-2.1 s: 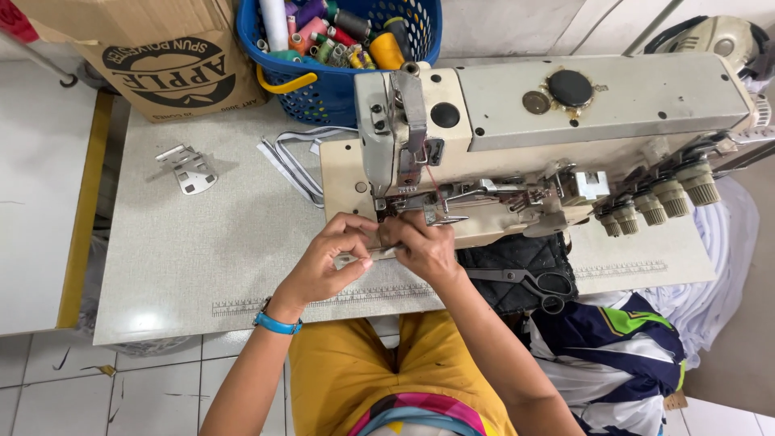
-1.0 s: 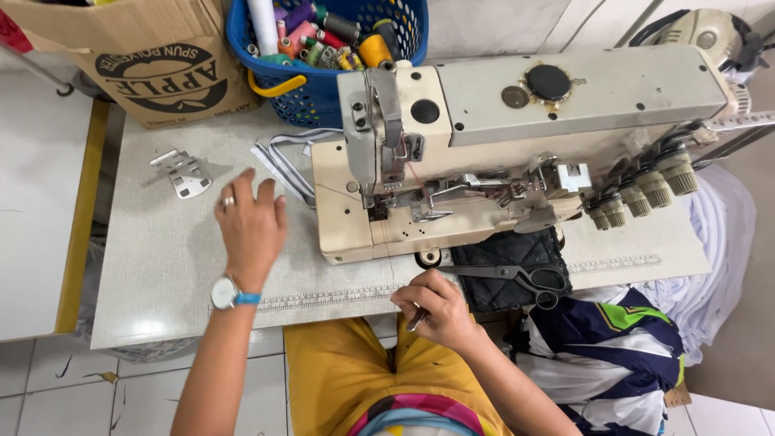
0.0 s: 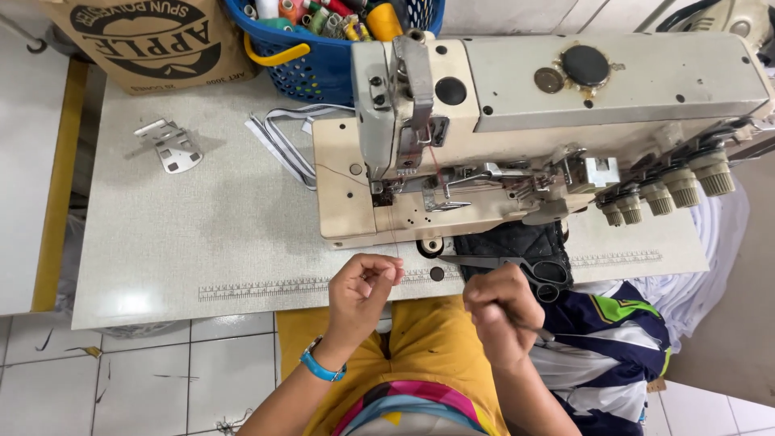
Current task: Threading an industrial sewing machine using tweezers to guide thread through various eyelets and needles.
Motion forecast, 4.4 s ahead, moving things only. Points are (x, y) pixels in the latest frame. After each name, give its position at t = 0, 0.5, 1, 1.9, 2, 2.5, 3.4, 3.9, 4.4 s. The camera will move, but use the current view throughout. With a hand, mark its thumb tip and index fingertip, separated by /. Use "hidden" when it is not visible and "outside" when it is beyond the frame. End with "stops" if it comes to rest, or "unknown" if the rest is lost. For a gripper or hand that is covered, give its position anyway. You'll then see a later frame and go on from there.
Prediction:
metal tweezers: (530, 328) (464, 320) (439, 307) (489, 283) (497, 278) (499, 270) (520, 264) (507, 264) (447, 227)
thin red thread: (397, 248) (398, 256) (397, 252) (392, 221) (391, 220) hidden hidden hidden hidden
left hand: (392, 271)/(393, 270) (383, 272)/(383, 272) (375, 265)/(383, 273) (358, 241)/(364, 236) (370, 238)/(374, 231) (391, 235)/(389, 239) (332, 204)/(335, 193) (384, 213)/(377, 194) (385, 210)/(373, 196)
right hand: (488, 304)/(472, 299) (433, 306)/(436, 302) (406, 294)/(412, 302) (453, 261)/(464, 278) (462, 258)/(473, 273) (466, 252)/(479, 264) (491, 239)/(506, 257) (478, 244)/(493, 259) (420, 215)/(430, 224)

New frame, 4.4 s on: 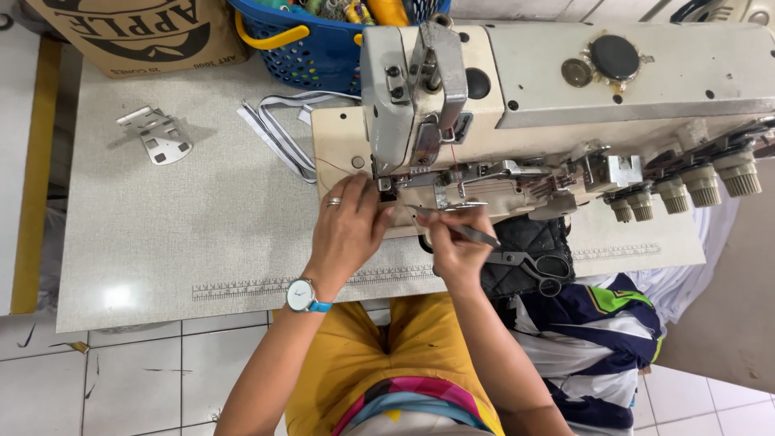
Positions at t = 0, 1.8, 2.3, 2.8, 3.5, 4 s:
metal tweezers: (458, 226) (453, 215) (448, 214) (439, 214) (438, 226) (434, 228)
left hand: (391, 207)/(378, 192) (736, 130)/outside unknown
right hand: (429, 214)/(441, 223) (426, 207)/(436, 213) (421, 202)/(431, 208) (415, 206)/(423, 204) (424, 208)/(424, 221) (417, 204)/(418, 215)

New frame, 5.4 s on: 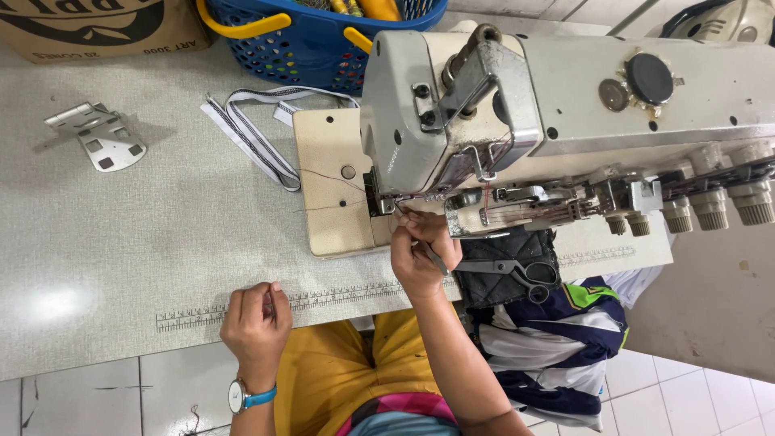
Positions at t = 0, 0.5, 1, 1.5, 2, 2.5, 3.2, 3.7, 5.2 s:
metal tweezers: (425, 246) (432, 241) (431, 240) (456, 241) (468, 235) (447, 273) (440, 259) (428, 303) (469, 334)
thin red thread: hidden hidden (381, 205) (337, 181) stops
thin red thread: hidden hidden hidden hidden hidden hidden (392, 248) (393, 300) (409, 283)
left hand: (271, 284)/(270, 289) (354, 195)/(364, 192) (372, 198)/(364, 202) (304, 170)/(310, 166) (291, 176)/(298, 165) (365, 233)/(361, 230) (373, 221)/(371, 220) (392, 309)/(389, 296) (384, 266)/(396, 268)
right hand: (415, 218)/(410, 229) (407, 216)/(415, 237) (406, 217)/(416, 236) (435, 229)/(453, 229) (450, 225)/(465, 222) (442, 259)/(431, 254) (416, 259)/(404, 250) (403, 302)/(399, 298) (430, 309)/(436, 322)

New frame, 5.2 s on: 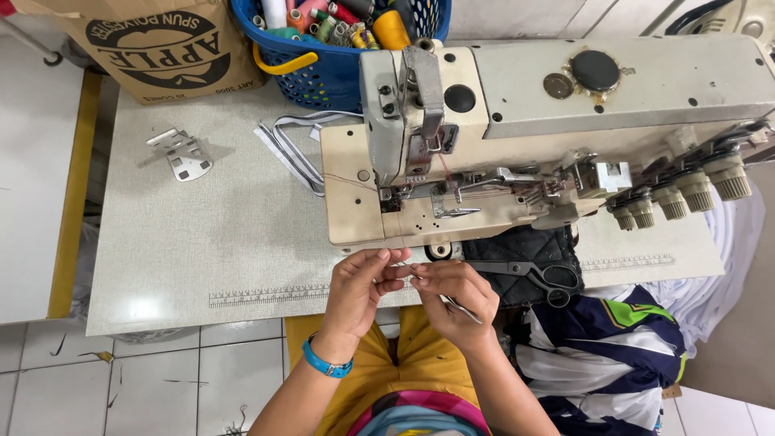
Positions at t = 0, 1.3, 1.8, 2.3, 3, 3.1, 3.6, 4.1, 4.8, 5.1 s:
metal tweezers: (448, 299) (426, 230) (427, 233) (425, 234) (424, 233) (424, 233) (423, 233) (423, 233) (429, 229) (427, 228)
thin red thread: (403, 260) (392, 224) (393, 226) (393, 225) (392, 225) (392, 225) (392, 225) (392, 225) hidden hidden
left hand: (387, 250)/(398, 253) (272, 261)/(278, 260) (273, 261)/(278, 260) (273, 261)/(277, 259) (273, 260)/(277, 259) (273, 260)/(277, 260) (274, 259)/(277, 259) (274, 259)/(278, 259) (368, 201)/(374, 197) (375, 197)/(379, 197)
right hand: (414, 277)/(419, 287) (408, 212)/(412, 228) (411, 212)/(413, 230) (409, 211)/(410, 228) (412, 209)/(411, 227) (411, 210)/(412, 228) (410, 209)/(409, 227) (408, 210)/(407, 227) (409, 209)/(415, 222) (411, 208)/(414, 222)

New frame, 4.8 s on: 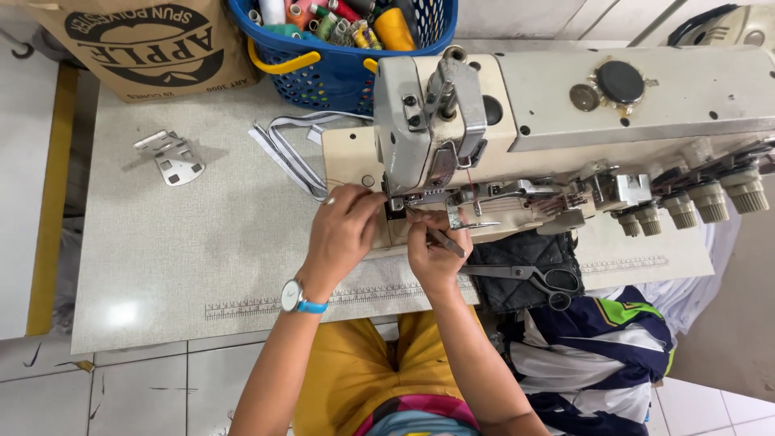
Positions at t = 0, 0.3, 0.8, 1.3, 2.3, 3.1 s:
metal tweezers: (440, 236) (437, 235) (443, 238) (485, 230) hidden hidden
left hand: (376, 207)/(383, 204) (383, 202)/(386, 202) (383, 197)/(385, 194) (316, 194)/(324, 183) (312, 226)/(306, 200) (264, 242)/(243, 221)
right hand: (419, 215)/(426, 229) (421, 215)/(425, 229) (421, 216)/(431, 224) (468, 216)/(477, 220) (468, 209)/(483, 195) (504, 198)/(511, 175)

